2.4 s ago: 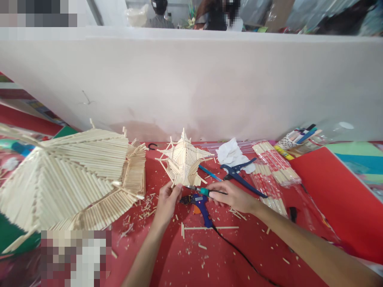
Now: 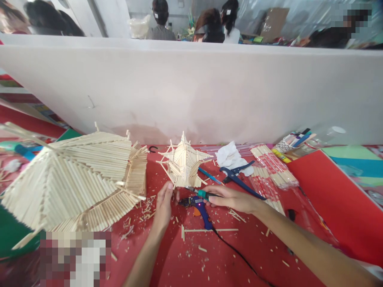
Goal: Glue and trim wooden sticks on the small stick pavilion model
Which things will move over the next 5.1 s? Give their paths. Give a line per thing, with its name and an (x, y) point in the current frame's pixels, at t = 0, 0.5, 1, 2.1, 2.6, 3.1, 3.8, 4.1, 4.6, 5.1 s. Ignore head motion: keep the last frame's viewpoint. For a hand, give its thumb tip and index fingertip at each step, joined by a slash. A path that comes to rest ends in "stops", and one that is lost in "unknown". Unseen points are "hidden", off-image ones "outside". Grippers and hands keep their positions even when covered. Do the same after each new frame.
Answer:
green-handled cutting pliers: (203, 194) (203, 194) (207, 195) (217, 195) (216, 193) (216, 191) (217, 196) (219, 193) (213, 191) (211, 191)
right hand: (207, 201)/(199, 195) (207, 202)/(198, 195) (212, 204)/(202, 196) (225, 205)/(213, 194) (224, 202)/(214, 195) (221, 197)/(213, 193) (221, 201)/(215, 196) (224, 199)/(216, 193) (217, 196)/(210, 192) (215, 196)/(208, 192)

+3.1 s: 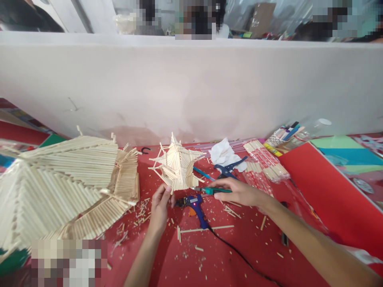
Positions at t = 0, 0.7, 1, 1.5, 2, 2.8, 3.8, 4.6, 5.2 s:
green-handled cutting pliers: (209, 191) (211, 195) (213, 192) (206, 190) (205, 190) (205, 189) (205, 188) (232, 223) (232, 223)
left hand: (171, 187)/(170, 198) (171, 187)/(170, 198) (166, 186)/(175, 196) (172, 188)/(177, 201) (171, 188)/(179, 198) stops
right hand: (214, 197)/(206, 192) (214, 200)/(209, 195) (217, 198)/(209, 192) (210, 196)/(203, 192) (208, 195)/(201, 191) (209, 195)/(201, 189) (209, 192)/(199, 186) (207, 186)/(212, 194) (225, 230)/(210, 212)

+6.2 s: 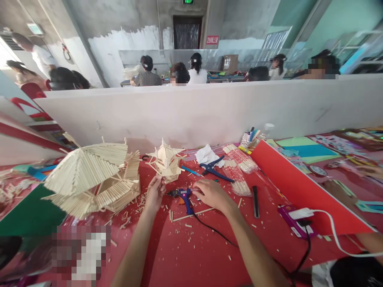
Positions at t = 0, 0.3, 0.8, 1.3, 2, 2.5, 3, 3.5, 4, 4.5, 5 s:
short wooden stick piece: hidden hidden hidden hidden (172, 216) (177, 204) (183, 192) (191, 176) (185, 173) stops
left hand: (163, 179)/(161, 180) (163, 180)/(159, 180) (163, 179)/(160, 181) (174, 198)/(169, 200) (168, 219)/(170, 212) (170, 211)/(171, 212) (185, 195)/(182, 198) (196, 178)/(193, 183) (188, 175)/(187, 184) stops
right hand: (194, 191)/(193, 190) (185, 193)/(185, 196) (183, 201)/(184, 193) (185, 202)/(186, 191) (184, 202)/(185, 194) (183, 201)/(184, 196) (184, 192)/(184, 194) (189, 175)/(190, 178) (184, 176)/(186, 177) stops

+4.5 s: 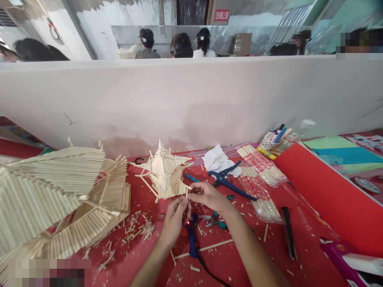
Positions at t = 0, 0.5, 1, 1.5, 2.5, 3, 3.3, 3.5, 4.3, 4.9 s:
short wooden stick piece: (187, 194) (188, 194) (196, 224) (194, 267) (187, 262) (185, 260) (184, 261) (185, 260) stops
left hand: (189, 197)/(189, 210) (191, 198)/(191, 213) (154, 259)/(154, 245) outside/(95, 276) outside outside outside outside outside outside
right hand: (184, 196)/(188, 198) (185, 199)/(190, 200) (193, 233)/(199, 227) (193, 275)/(197, 276) (183, 268)/(187, 262) stops

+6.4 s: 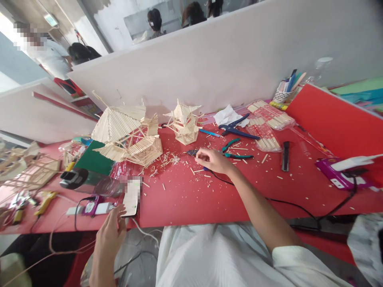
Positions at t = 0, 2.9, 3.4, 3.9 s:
short wooden stick piece: (197, 156) (210, 144) (214, 143) (218, 141)
right hand: (196, 160)/(198, 161) (209, 145)/(209, 143) (212, 144)/(212, 143) (217, 143)/(218, 142)

